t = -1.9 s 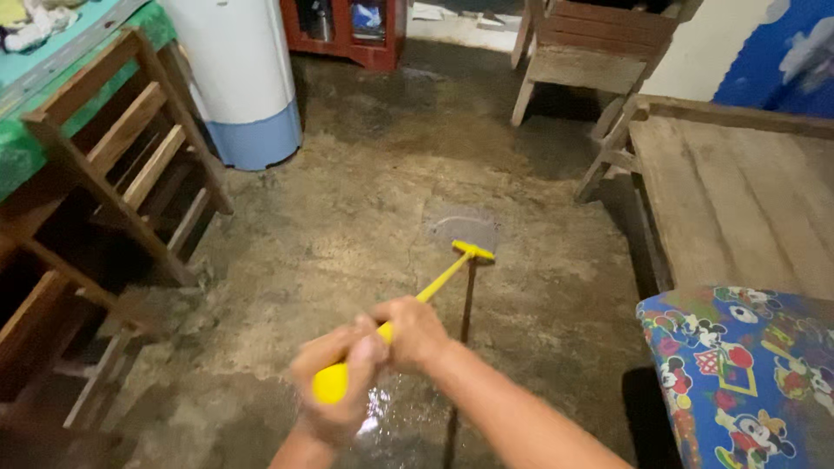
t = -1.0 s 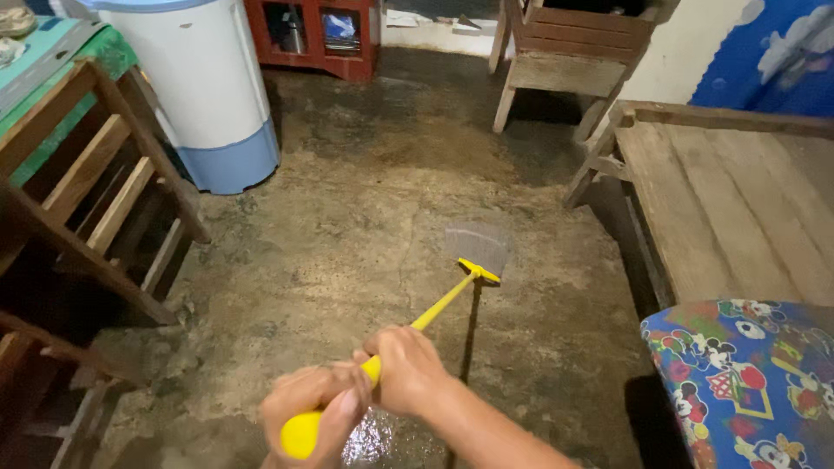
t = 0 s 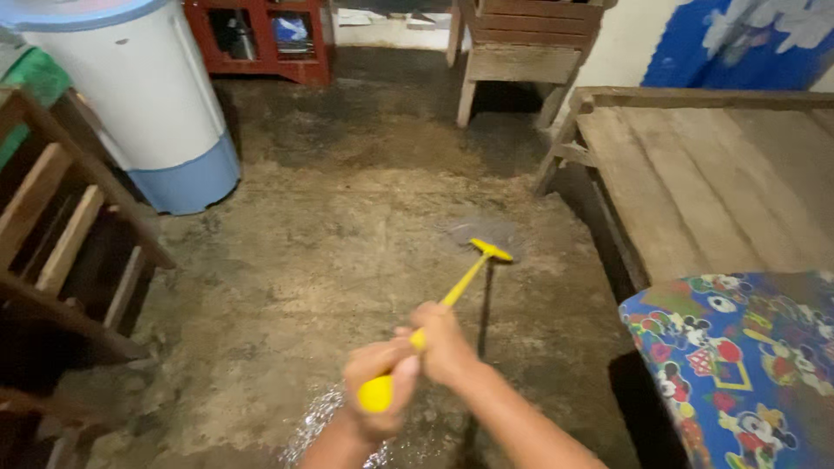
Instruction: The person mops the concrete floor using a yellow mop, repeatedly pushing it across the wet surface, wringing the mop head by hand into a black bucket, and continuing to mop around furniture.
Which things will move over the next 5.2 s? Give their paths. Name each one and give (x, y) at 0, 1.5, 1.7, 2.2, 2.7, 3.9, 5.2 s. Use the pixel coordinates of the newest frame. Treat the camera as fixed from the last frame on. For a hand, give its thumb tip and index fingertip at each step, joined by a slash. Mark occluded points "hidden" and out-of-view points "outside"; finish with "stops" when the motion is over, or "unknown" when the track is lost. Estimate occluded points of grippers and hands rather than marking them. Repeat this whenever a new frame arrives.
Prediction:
yellow-handled string mop: (455, 293) (328, 340) (359, 359) (390, 340) (455, 350) (443, 372) outside
left hand: (410, 361)/(416, 360) (382, 436)/(379, 461) (423, 466)/outside (435, 446)/(432, 468) outside outside unknown
right hand: (401, 334)/(414, 334) (336, 435)/(329, 408) (327, 447)/(354, 431) (361, 420)/(376, 411) (398, 440)/(422, 428) (441, 461)/(431, 429) outside

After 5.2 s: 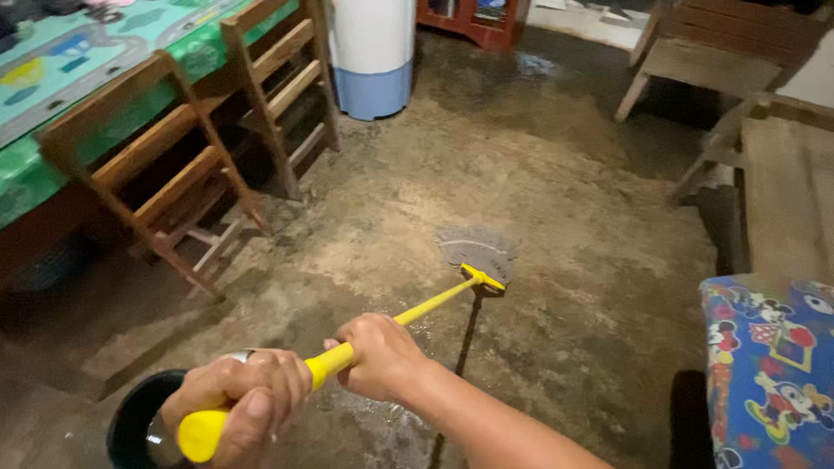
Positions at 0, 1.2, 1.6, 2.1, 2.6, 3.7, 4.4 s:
yellow-handled string mop: (407, 317) (512, 257) (521, 256) (600, 239) (572, 242) (262, 354) (354, 286)
left hand: (260, 399)/(266, 414) (474, 310)/(469, 315) (416, 248)/(412, 269) (565, 258)/(561, 267) (518, 243)/(508, 259) outside (492, 312)/(458, 336)
right hand: (327, 348)/(351, 360) (464, 290)/(468, 280) (463, 286)/(462, 281) (541, 275)/(549, 267) (510, 266)/(517, 273) (257, 443)/(252, 407) (395, 342)/(392, 312)

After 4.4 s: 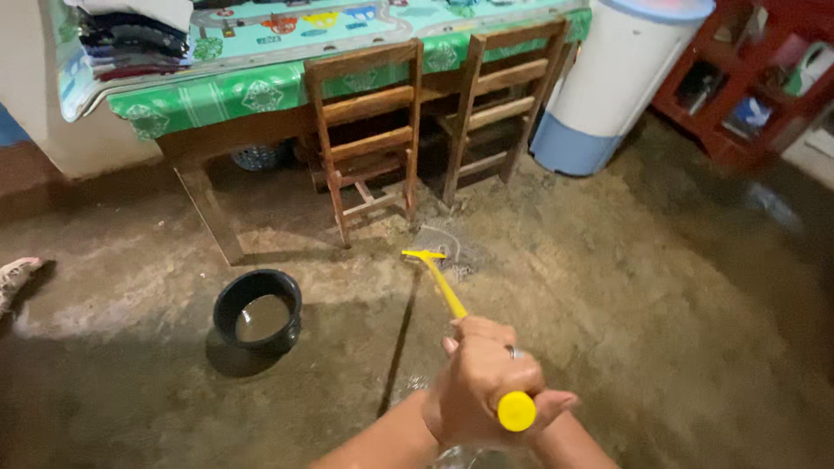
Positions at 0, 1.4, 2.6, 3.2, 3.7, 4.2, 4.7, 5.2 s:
yellow-handled string mop: (450, 294) (590, 316) outside (448, 467) (452, 366) (448, 338) (461, 339) (404, 314)
left hand: (559, 403)/(512, 399) (798, 447)/(739, 432) outside outside outside (515, 427)/(495, 434) (520, 446)/(491, 458) (435, 411)/(414, 410)
right hand: (452, 364)/(465, 338) (592, 365)/(605, 373) outside outside (456, 426)/(467, 430) (436, 389)/(449, 386) (427, 406)/(446, 407) (397, 371)/(394, 355)

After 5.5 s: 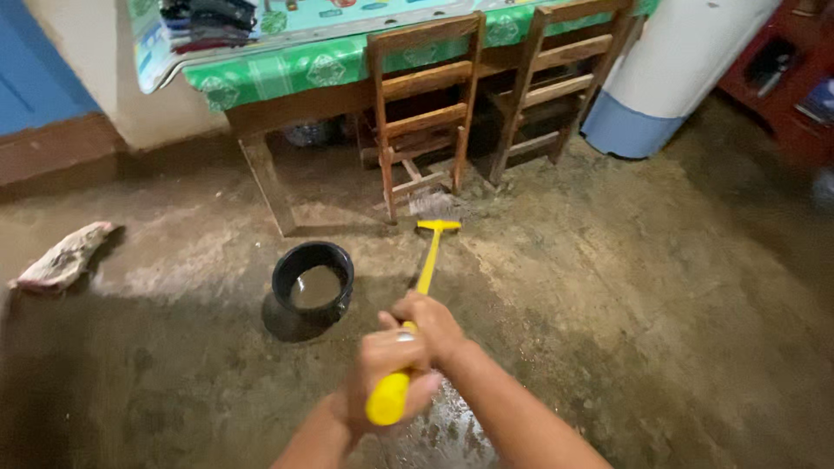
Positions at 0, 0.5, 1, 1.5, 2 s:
yellow-handled string mop: (426, 276) (420, 284) (409, 317) (515, 338) (622, 387)
left hand: (433, 385)/(408, 382) (339, 364)/(323, 362) (169, 321)/(167, 325) (370, 313)/(372, 284) (497, 344)/(480, 350)
right hand: (379, 319)/(398, 326) (379, 313)/(388, 309) (343, 326)/(348, 319) (448, 321)/(457, 336) (532, 349)/(539, 368)

